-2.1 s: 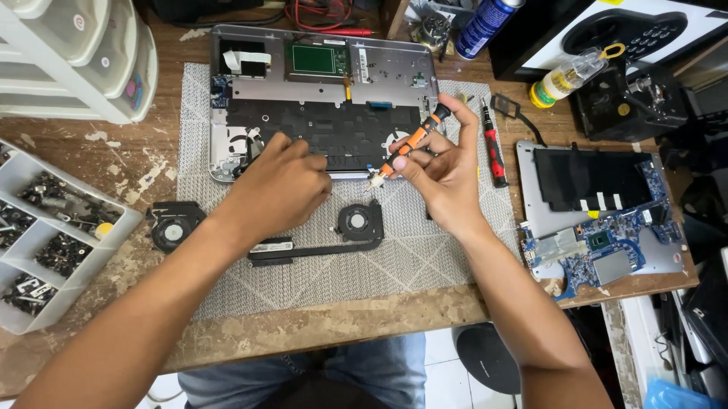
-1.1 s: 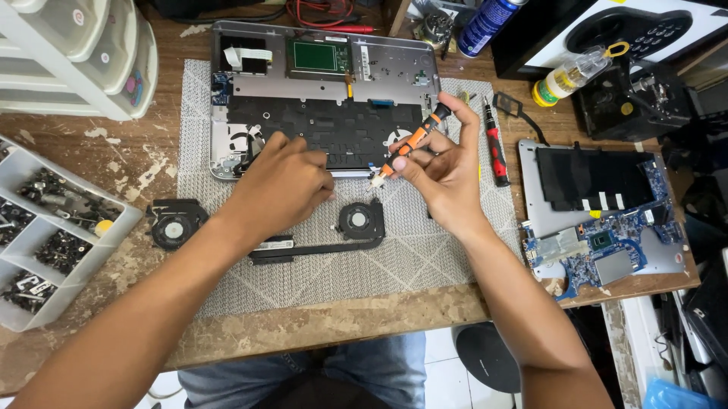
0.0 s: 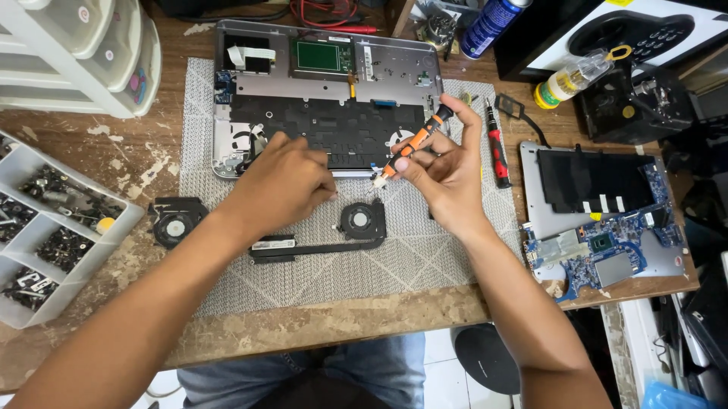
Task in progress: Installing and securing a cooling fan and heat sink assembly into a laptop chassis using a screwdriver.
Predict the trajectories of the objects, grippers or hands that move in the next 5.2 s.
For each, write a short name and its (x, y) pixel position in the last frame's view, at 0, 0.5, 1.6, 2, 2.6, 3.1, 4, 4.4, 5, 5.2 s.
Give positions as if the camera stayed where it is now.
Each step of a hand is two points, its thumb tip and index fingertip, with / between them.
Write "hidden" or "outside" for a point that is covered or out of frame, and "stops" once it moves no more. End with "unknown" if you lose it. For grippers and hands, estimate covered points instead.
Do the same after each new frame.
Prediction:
left hand: (323, 198)/(323, 198) (317, 196)/(324, 195) (319, 195)/(321, 196) (323, 198)/(324, 193) (326, 196)/(324, 195) (340, 148)/(331, 141) (332, 141)/(343, 130) (322, 132)/(340, 116) (330, 195)/(335, 196) (332, 196)/(332, 195)

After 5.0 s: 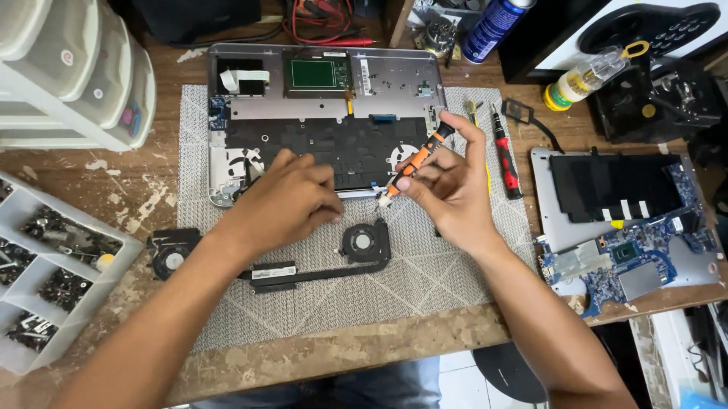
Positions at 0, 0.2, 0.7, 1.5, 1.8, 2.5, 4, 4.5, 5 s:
orange and black screwdriver: (415, 161) (415, 162) (415, 162) (416, 164) (416, 164) (417, 164) (441, 159) (432, 158) (426, 158)
left hand: (330, 218)/(334, 218) (332, 219)/(332, 217) (332, 174)/(331, 172) (324, 165)/(336, 155) (326, 165)/(334, 151) (327, 154)/(332, 138) (370, 198)/(359, 162) (361, 195)/(372, 188) (361, 198)/(367, 193)
right hand: (403, 183)/(447, 114) (402, 183)/(445, 116) (401, 183)/(444, 114) (402, 184)/(444, 114) (403, 185)/(446, 115) (400, 186)/(443, 116) (426, 170)/(500, 123) (418, 171)/(479, 121) (415, 170)/(472, 121)

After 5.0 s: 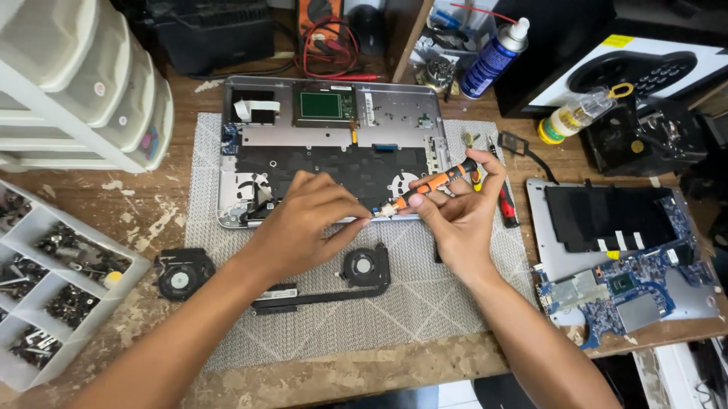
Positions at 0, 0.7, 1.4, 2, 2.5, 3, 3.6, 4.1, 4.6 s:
orange and black screwdriver: (425, 187) (423, 188) (423, 189) (411, 207) (406, 222) (400, 242) stops
left hand: (363, 225)/(369, 220) (315, 187)/(329, 182) (317, 187)/(323, 186) (353, 300)/(363, 225) (352, 299)/(359, 252) (353, 291)/(360, 254) (350, 290)/(357, 269) (354, 272)/(360, 264) (362, 271)/(369, 271)
right hand: (415, 199)/(468, 154) (415, 203)/(467, 158) (417, 203)/(468, 157) (404, 224)/(451, 179) (393, 240)/(433, 196) (401, 257)/(428, 224) (396, 260)/(425, 231) (387, 265)/(411, 237) (391, 258)/(419, 228)

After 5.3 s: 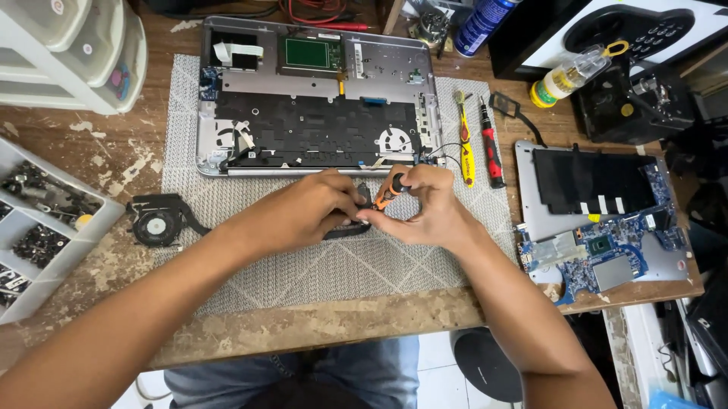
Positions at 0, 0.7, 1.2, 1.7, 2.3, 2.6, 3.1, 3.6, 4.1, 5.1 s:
orange and black screwdriver: (386, 197) (386, 199) (384, 198) (383, 202) (380, 207) (371, 209) (373, 214) (369, 214) (367, 220) (371, 220)
left hand: (345, 224)/(354, 224) (344, 224)/(354, 223) (343, 223)/(353, 223) (342, 223)/(351, 225) (342, 223)/(353, 224) (341, 225)/(352, 222) (338, 224)/(349, 226) (330, 227)/(346, 231) (316, 229)/(351, 224) (324, 225)/(349, 227)
right hand: (370, 212)/(405, 179) (376, 215)/(407, 188) (369, 216)/(403, 186) (369, 219)/(399, 191) (363, 224)/(385, 204) (373, 225)/(382, 201) (366, 228)/(376, 200) (362, 230)/(362, 198) (363, 233)/(341, 211) (369, 227)/(350, 214)

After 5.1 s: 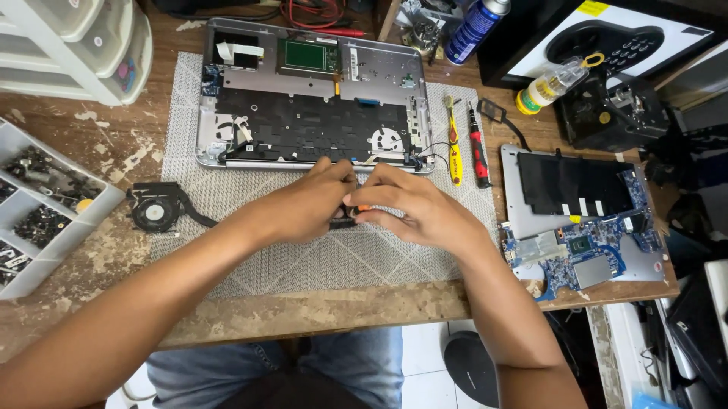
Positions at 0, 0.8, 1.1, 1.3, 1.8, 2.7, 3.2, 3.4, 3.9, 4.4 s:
orange and black screwdriver: (363, 207) (369, 194) (370, 202) (368, 203) (371, 202) (372, 204) (373, 199) (377, 194) (416, 144) (415, 136)
left hand: (318, 216)/(342, 219) (319, 215)/(340, 222) (323, 215)/(340, 222) (328, 216)/(339, 223) (332, 215)/(338, 224) (331, 214)/(339, 225) (331, 213)/(339, 224) (333, 212)/(341, 222) (345, 203)/(356, 179) (356, 184)/(359, 174)
right hand: (360, 214)/(343, 199) (362, 218)/(342, 200) (359, 220)/(343, 194) (363, 218)/(352, 192) (367, 215)/(355, 193) (365, 217)/(354, 193) (368, 217)/(353, 195) (364, 212)/(354, 180) (400, 154)/(441, 98) (411, 134)/(452, 90)

